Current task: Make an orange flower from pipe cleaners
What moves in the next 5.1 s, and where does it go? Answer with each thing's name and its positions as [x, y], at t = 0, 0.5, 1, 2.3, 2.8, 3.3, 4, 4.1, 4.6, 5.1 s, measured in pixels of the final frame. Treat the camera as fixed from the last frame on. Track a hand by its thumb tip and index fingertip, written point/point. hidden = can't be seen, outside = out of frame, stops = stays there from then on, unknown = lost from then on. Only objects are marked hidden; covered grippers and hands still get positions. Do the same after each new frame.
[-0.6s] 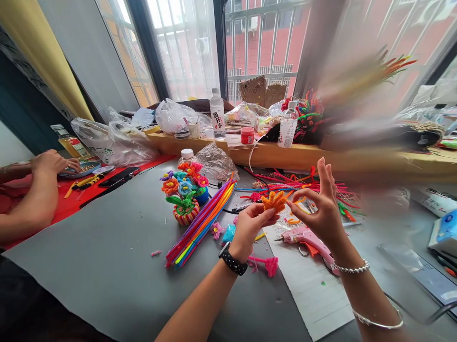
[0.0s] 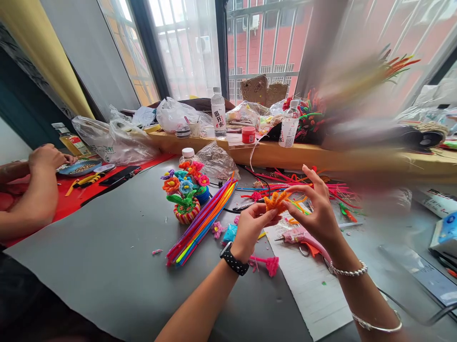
right hand: [284, 203]/[285, 194] [292, 202]/[293, 206] [294, 199]/[294, 196] [277, 205]/[275, 199] [277, 205]/[278, 200] [277, 206]/[274, 201] [274, 207]/[269, 201] [273, 207]/[268, 202] [287, 200]/[280, 187] [289, 197]/[285, 192]

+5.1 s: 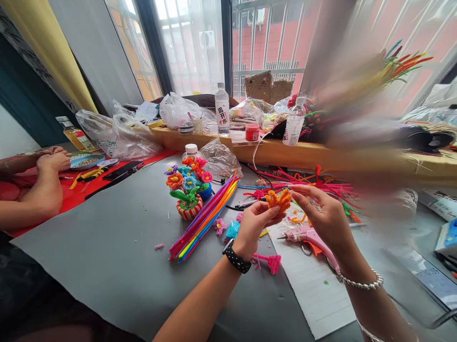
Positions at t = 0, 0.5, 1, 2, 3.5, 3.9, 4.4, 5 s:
right hand: [293, 196]/[289, 190] [289, 198]/[285, 199] [298, 194]/[295, 201] [301, 202]/[298, 212] [287, 199]/[284, 201] [288, 199]/[282, 203] [288, 200]/[278, 197] [292, 202]/[283, 195]

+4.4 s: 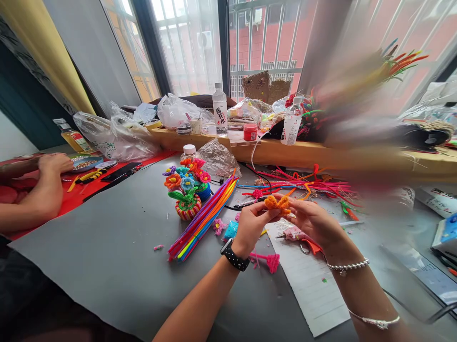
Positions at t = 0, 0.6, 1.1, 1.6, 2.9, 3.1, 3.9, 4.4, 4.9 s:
orange pipe cleaner flower: [277, 204] [275, 200] [284, 224] [289, 230] [275, 208] stops
left hand: [282, 209]/[284, 205] [278, 205]/[280, 204] [291, 228]/[288, 230] [290, 238]/[291, 239] [277, 213]/[279, 214] stops
right hand: [286, 199]/[276, 196] [289, 201]/[281, 194] [289, 215]/[277, 213] [289, 220]/[289, 223] [305, 205]/[295, 171] [303, 207]/[287, 198] [299, 200]/[310, 211] [322, 199]/[343, 207] [321, 200]/[341, 206]

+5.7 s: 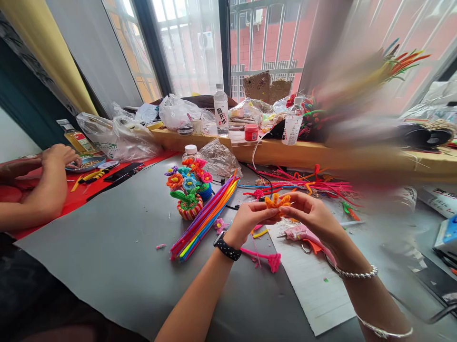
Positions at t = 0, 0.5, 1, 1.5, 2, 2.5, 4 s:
orange pipe cleaner flower: [278, 202] [275, 199] [275, 199] [275, 200] [276, 200] [288, 203] [280, 200]
left hand: [280, 211]/[282, 208] [278, 206]/[281, 203] [278, 205]/[281, 203] [278, 206]/[281, 203] [267, 204]/[274, 196] [280, 210]/[287, 200] [280, 209]/[279, 205]
right hand: [282, 208]/[280, 200] [283, 206]/[284, 199] [332, 197]/[337, 211] [320, 192]/[324, 208] [274, 204]/[274, 198] [286, 201]/[285, 197] [279, 205]/[280, 202]

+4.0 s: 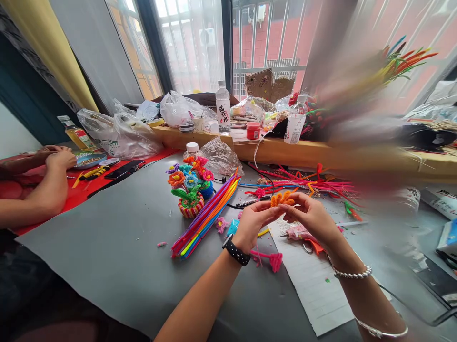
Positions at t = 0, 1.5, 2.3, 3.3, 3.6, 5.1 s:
left hand: [282, 209]/[281, 205] [279, 206]/[278, 206] [277, 202]/[275, 199] [282, 206]/[280, 205] [281, 207]/[280, 205] [276, 205]/[270, 198]
right hand: [281, 205]/[282, 202] [283, 211]/[274, 208] [289, 198]/[288, 190] [277, 208]/[278, 206] stops

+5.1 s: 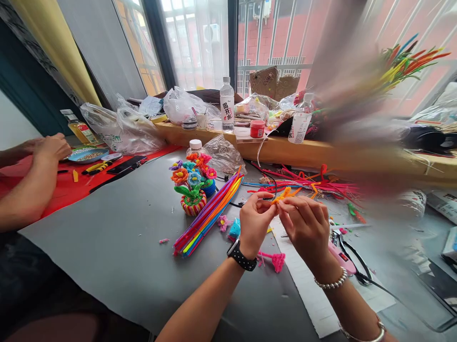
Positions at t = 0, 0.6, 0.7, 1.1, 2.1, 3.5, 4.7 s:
right hand: [282, 208]/[280, 206] [284, 211]/[276, 201] [283, 212]/[273, 201] [297, 197]/[298, 189] [287, 209]/[286, 202] [287, 202]/[288, 200] [288, 205]/[286, 196]

